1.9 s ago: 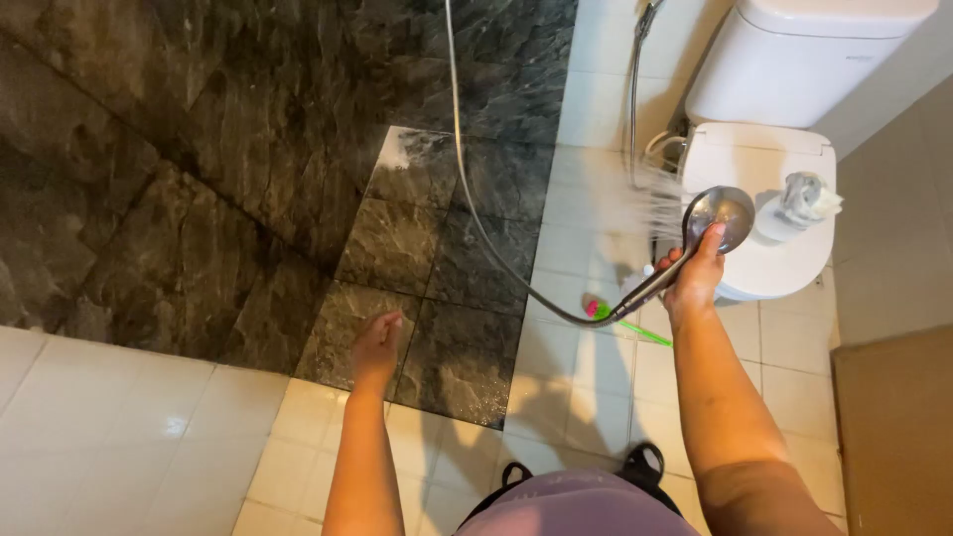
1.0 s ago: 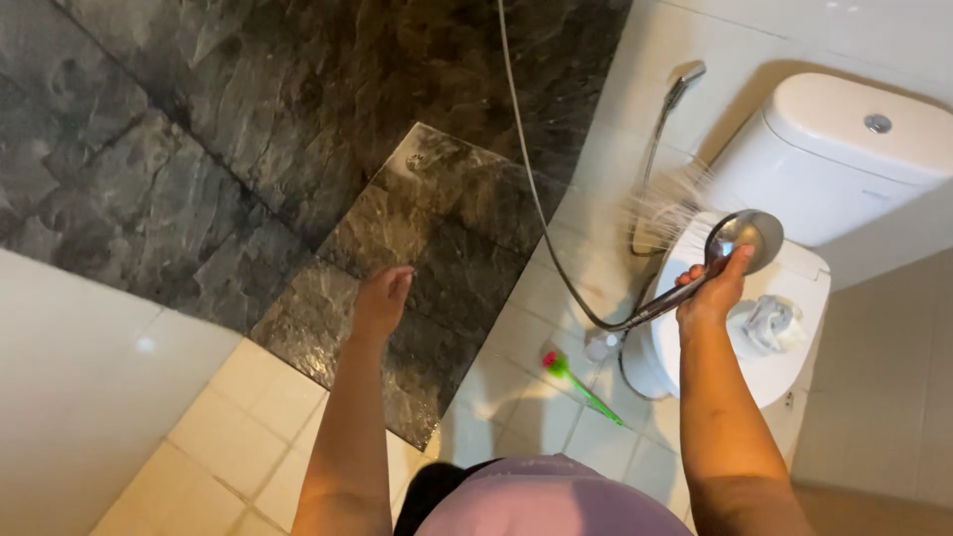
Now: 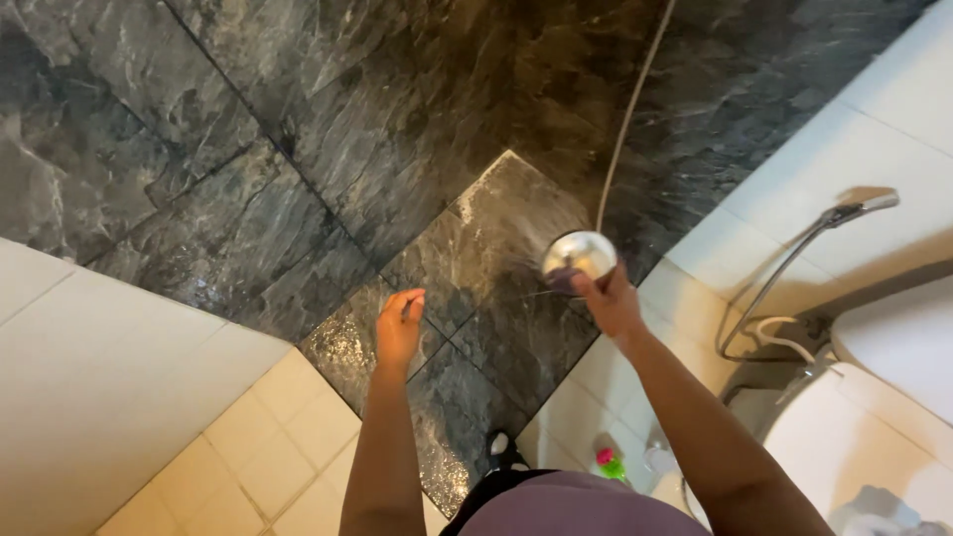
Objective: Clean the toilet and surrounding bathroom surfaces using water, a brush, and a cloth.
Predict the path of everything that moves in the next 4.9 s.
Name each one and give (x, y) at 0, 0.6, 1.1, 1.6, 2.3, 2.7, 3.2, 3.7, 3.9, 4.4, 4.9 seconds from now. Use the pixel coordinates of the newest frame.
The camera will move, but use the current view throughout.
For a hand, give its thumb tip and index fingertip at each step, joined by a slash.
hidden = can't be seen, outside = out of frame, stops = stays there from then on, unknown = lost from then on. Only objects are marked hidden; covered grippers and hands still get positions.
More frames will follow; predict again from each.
chrome handheld shower head: (578, 265) (447, 282) (461, 252) (600, 159) outside outside outside outside outside outside outside
left hand: (419, 298)/(419, 291) (326, 351)/(325, 344) (366, 305)/(367, 295) (435, 262)/(434, 253) (737, 52)/(711, 59) outside outside outside outside outside (689, 59)/(689, 71)
right hand: (576, 277)/(600, 254) (447, 299)/(463, 246) (460, 272)/(483, 220) (593, 159)/(600, 161) outside outside outside outside outside outside (756, 33)/(766, 9)

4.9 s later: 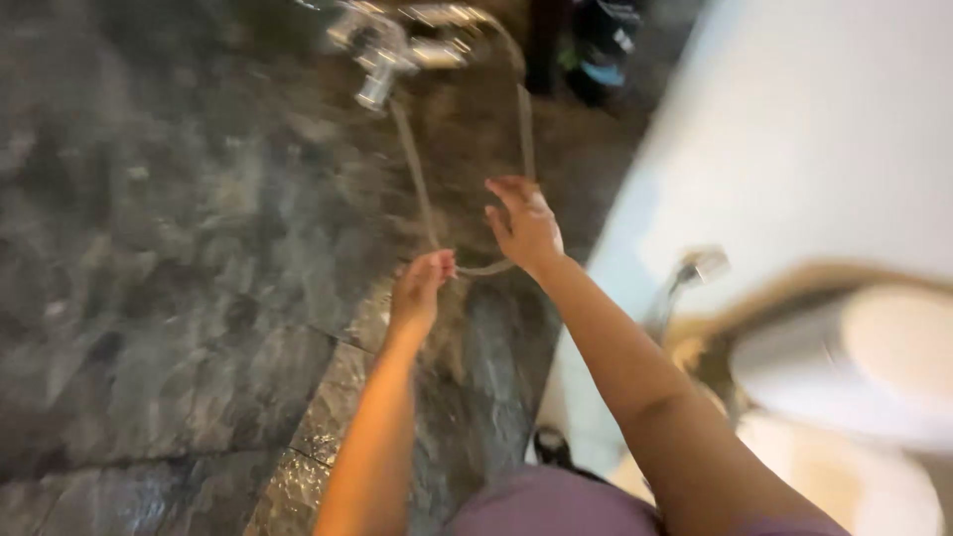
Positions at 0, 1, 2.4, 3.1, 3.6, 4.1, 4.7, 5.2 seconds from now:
left hand: (435, 257)/(450, 253) (591, 532)/(592, 524) outside outside outside outside outside outside
right hand: (494, 206)/(494, 178) outside outside/(529, 522) outside outside outside outside outside

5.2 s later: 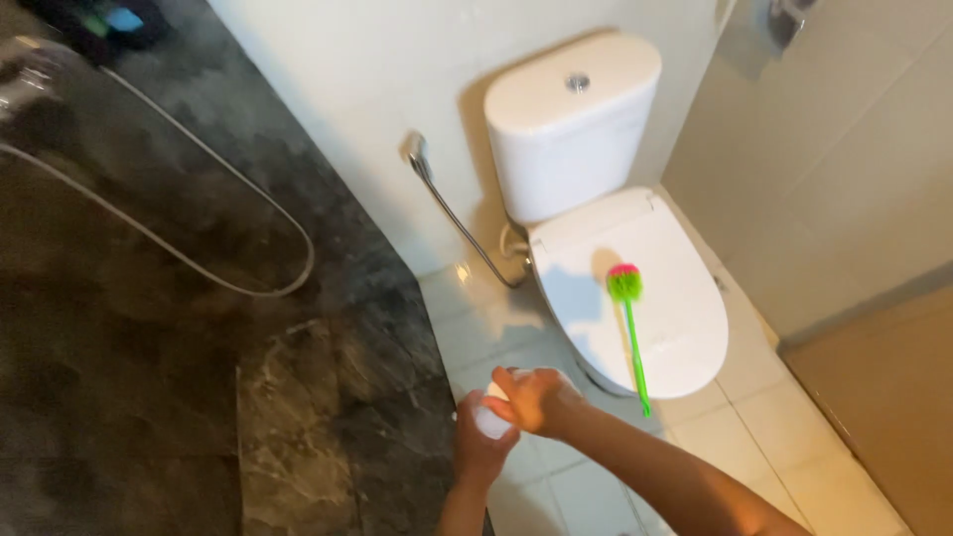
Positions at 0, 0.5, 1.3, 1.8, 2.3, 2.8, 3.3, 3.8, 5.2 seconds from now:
clear plastic bottle: (490, 415) (447, 397) (527, 192) (573, 114) (583, 86) (574, 84) (561, 80) (558, 86) (506, 163)
white bottle cap: (497, 392) (479, 371) (621, 213) (669, 176) (678, 170) (665, 166) (652, 160) (649, 150) (519, 122)
left hand: (517, 423)/(477, 389) (472, 416)/(443, 364) (558, 211)/(558, 155) (598, 142)/(620, 90) (608, 115)/(640, 69) (596, 110)/(628, 71) (586, 107)/(617, 70) (581, 114)/(607, 66) (520, 192)/(507, 153)
right hand: (487, 405)/(503, 383) (479, 412)/(469, 375) (625, 214)/(624, 183) (669, 168)/(677, 139) (669, 162)/(685, 137) (657, 160)/(673, 136) (646, 158)/(660, 134) (643, 151)/(655, 128) (533, 133)/(520, 116)

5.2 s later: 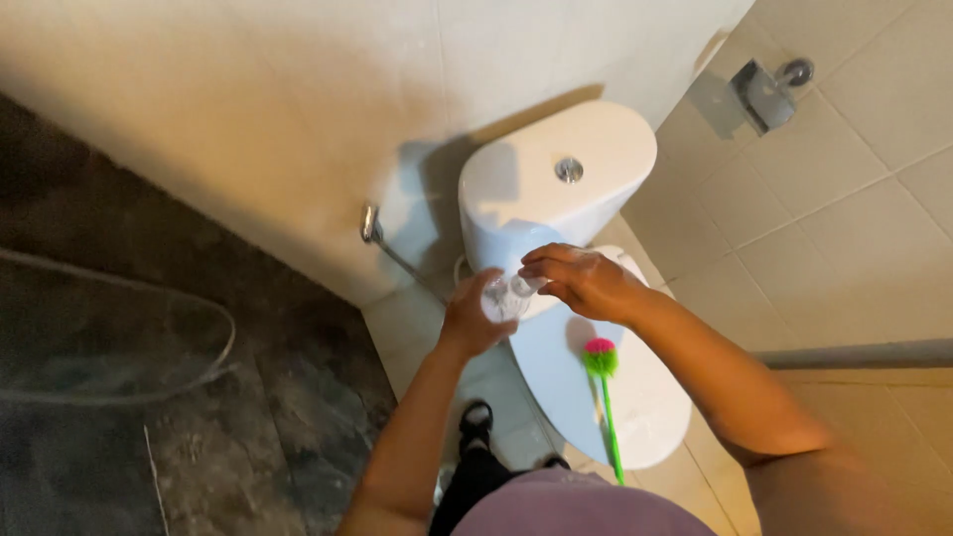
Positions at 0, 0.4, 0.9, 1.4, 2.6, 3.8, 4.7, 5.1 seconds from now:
green and pink toilet brush: (605, 393) (605, 393) (605, 393) (605, 393) (605, 393) (612, 184) (620, 149) (537, 181)
clear plastic bottle: (500, 299) (486, 368) (395, 491) (368, 524) (352, 500) hidden hidden hidden
white bottle cap: (527, 281) (528, 363) (437, 456) (391, 517) (345, 513) hidden hidden hidden
left hand: (513, 322)/(495, 272) (514, 374)/(496, 326) (438, 471)/(413, 436) (418, 514)/(402, 501) (490, 455)/(476, 430) (437, 349)/(420, 318) (405, 264)/(404, 243) (428, 273)/(427, 255)
right hand: (543, 293)/(529, 277) (539, 361)/(528, 336) (439, 439)/(458, 430) (417, 514)/(414, 496) (511, 395)/(510, 379) (620, 240)/(632, 223) (612, 202)/(621, 195) (580, 230)/(595, 228)

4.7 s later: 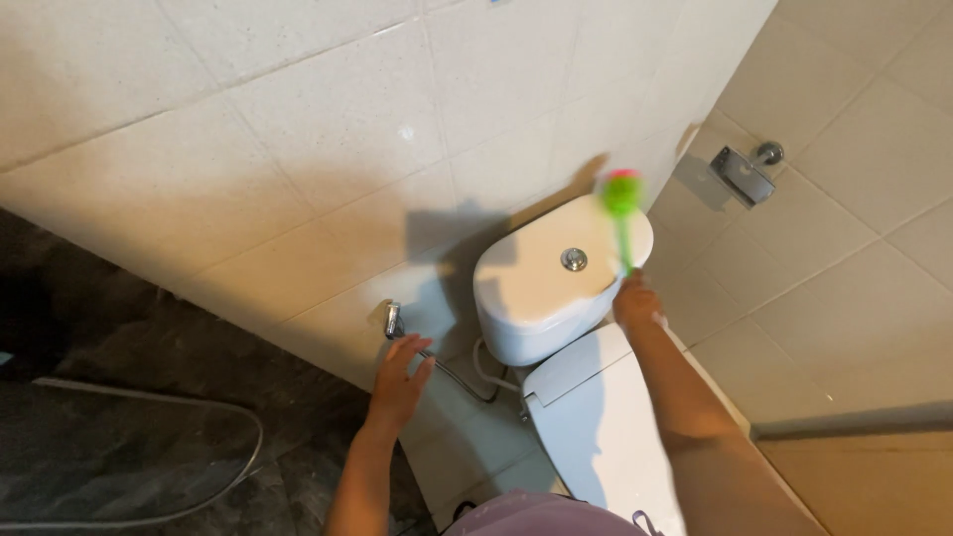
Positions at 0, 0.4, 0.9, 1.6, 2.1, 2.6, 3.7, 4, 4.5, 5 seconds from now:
green and pink toilet brush: (624, 231) (549, 268) (634, 258) (587, 307) (647, 283) (629, 299) (590, 320) (581, 325) (608, 286) (632, 271)
left hand: (431, 362)/(429, 341) (455, 369)/(451, 351) (467, 370)/(464, 353) (484, 375)/(483, 359) (470, 375)/(469, 361) (464, 374)/(462, 360) (477, 370)/(475, 356) (470, 373)/(468, 360) (466, 370)/(464, 358) (460, 370)/(459, 359)
right hand: (624, 280)/(631, 272) (597, 310)/(611, 306) (622, 321)/(637, 328) (637, 357)/(653, 364) (649, 348)/(665, 357) (649, 364)/(664, 372) (640, 362)/(655, 363) (639, 359)/(656, 361) (638, 348)/(651, 354) (633, 328)/(648, 337)

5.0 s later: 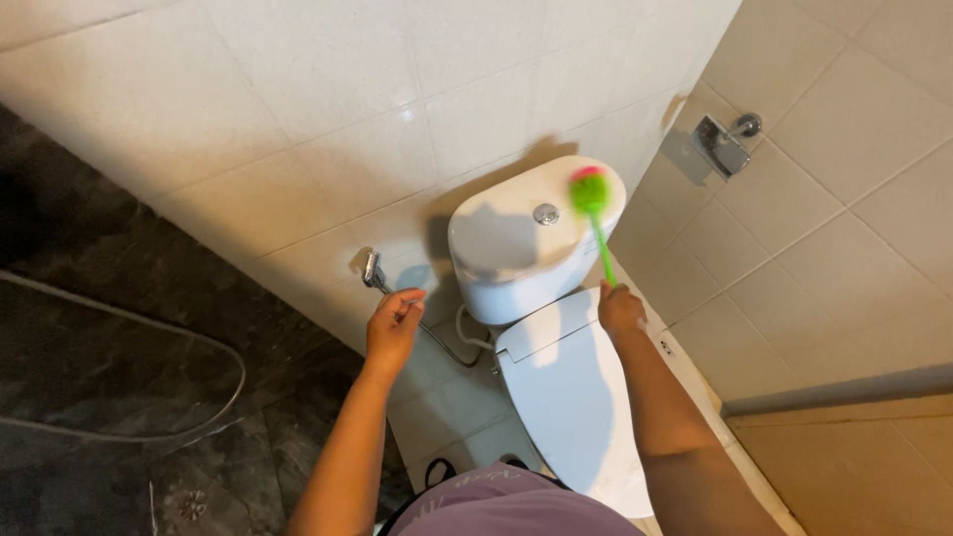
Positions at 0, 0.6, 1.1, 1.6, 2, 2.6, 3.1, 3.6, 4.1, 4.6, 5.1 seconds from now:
green and pink toilet brush: (599, 229) (539, 238) (522, 221) (558, 188) (595, 189) (543, 238) (570, 251) (596, 266) (547, 268) (597, 219) (487, 258)
left hand: (419, 303)/(420, 294) (406, 312)/(407, 303) (397, 318)/(398, 308) (376, 308)/(377, 301) (381, 299)/(383, 291) (406, 299)/(409, 290) (434, 307)/(433, 298) (441, 304)/(442, 296) (420, 314)/(421, 304) (392, 331)/(393, 322) (387, 335)/(388, 325)
right hand: (596, 285)/(612, 297) (593, 284)/(598, 273) (575, 257)/(582, 253) (598, 228)/(600, 234) (584, 245)/(590, 249) (593, 277)/(604, 287) (603, 315)/(615, 328) (619, 332)/(634, 344) (604, 312)/(618, 325) (596, 279)/(607, 290) (547, 291)/(566, 294)

